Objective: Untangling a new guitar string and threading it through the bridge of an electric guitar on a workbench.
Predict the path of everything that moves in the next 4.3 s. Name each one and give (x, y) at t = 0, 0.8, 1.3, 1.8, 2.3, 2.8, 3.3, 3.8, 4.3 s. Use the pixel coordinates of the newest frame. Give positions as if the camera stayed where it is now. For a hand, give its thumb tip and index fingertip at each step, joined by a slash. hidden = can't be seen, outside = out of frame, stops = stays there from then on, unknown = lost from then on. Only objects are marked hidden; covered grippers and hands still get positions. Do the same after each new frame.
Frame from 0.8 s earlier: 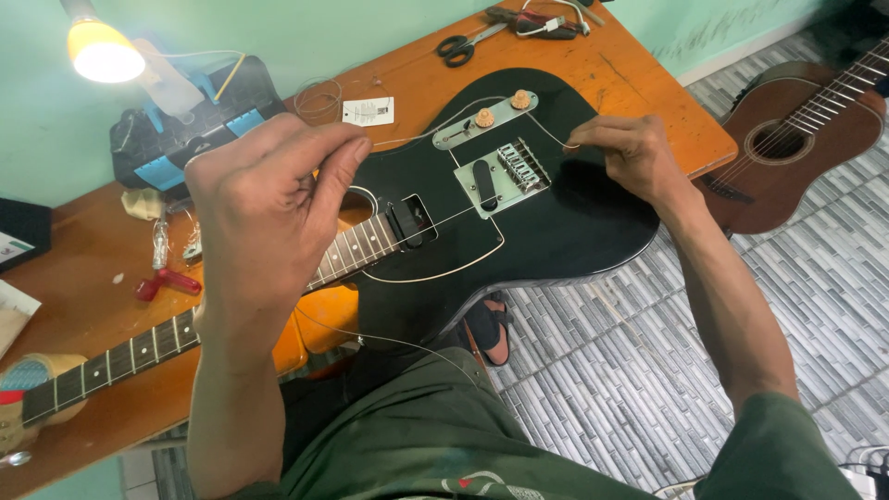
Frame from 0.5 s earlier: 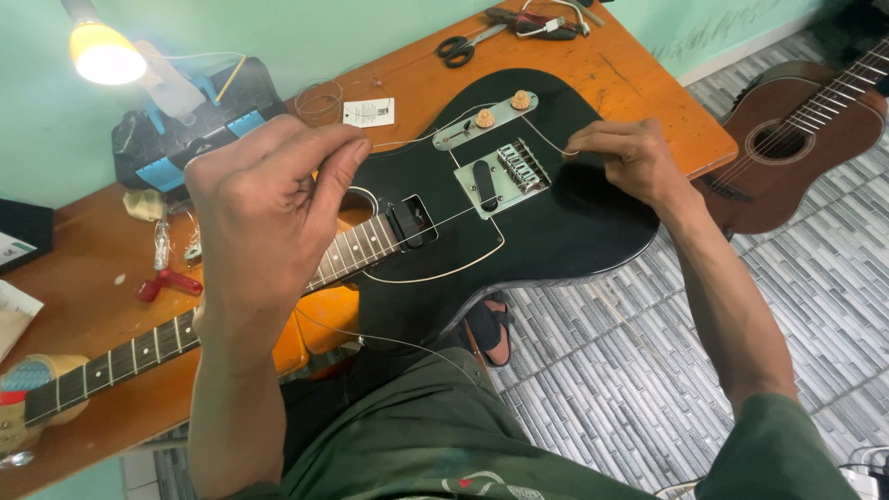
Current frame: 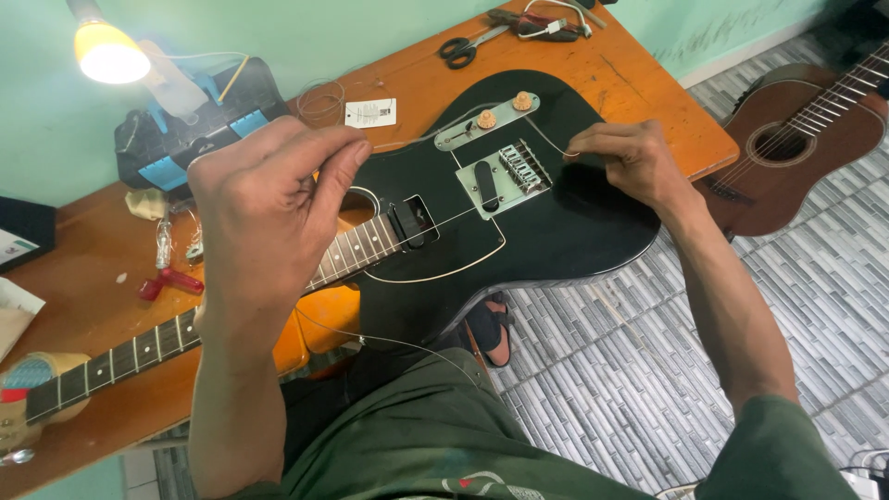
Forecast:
thin metal guitar string: (451, 119) (467, 154) (498, 218) (528, 238) (515, 223) (476, 218) (481, 227) (472, 222) (472, 230)
left hand: (366, 139)/(360, 141) (373, 147)/(368, 151) (379, 224)/(379, 222) (410, 247)/(411, 254) (394, 254)/(394, 261) (374, 287)/(377, 292) stops
right hand: (594, 146)/(570, 155) (566, 150)/(557, 151) (570, 148)/(555, 155) (597, 141)/(576, 146) (601, 134)/(578, 142) (579, 136)/(557, 150) (573, 152)/(553, 166) (556, 172)/(543, 177) (581, 161)/(564, 171)

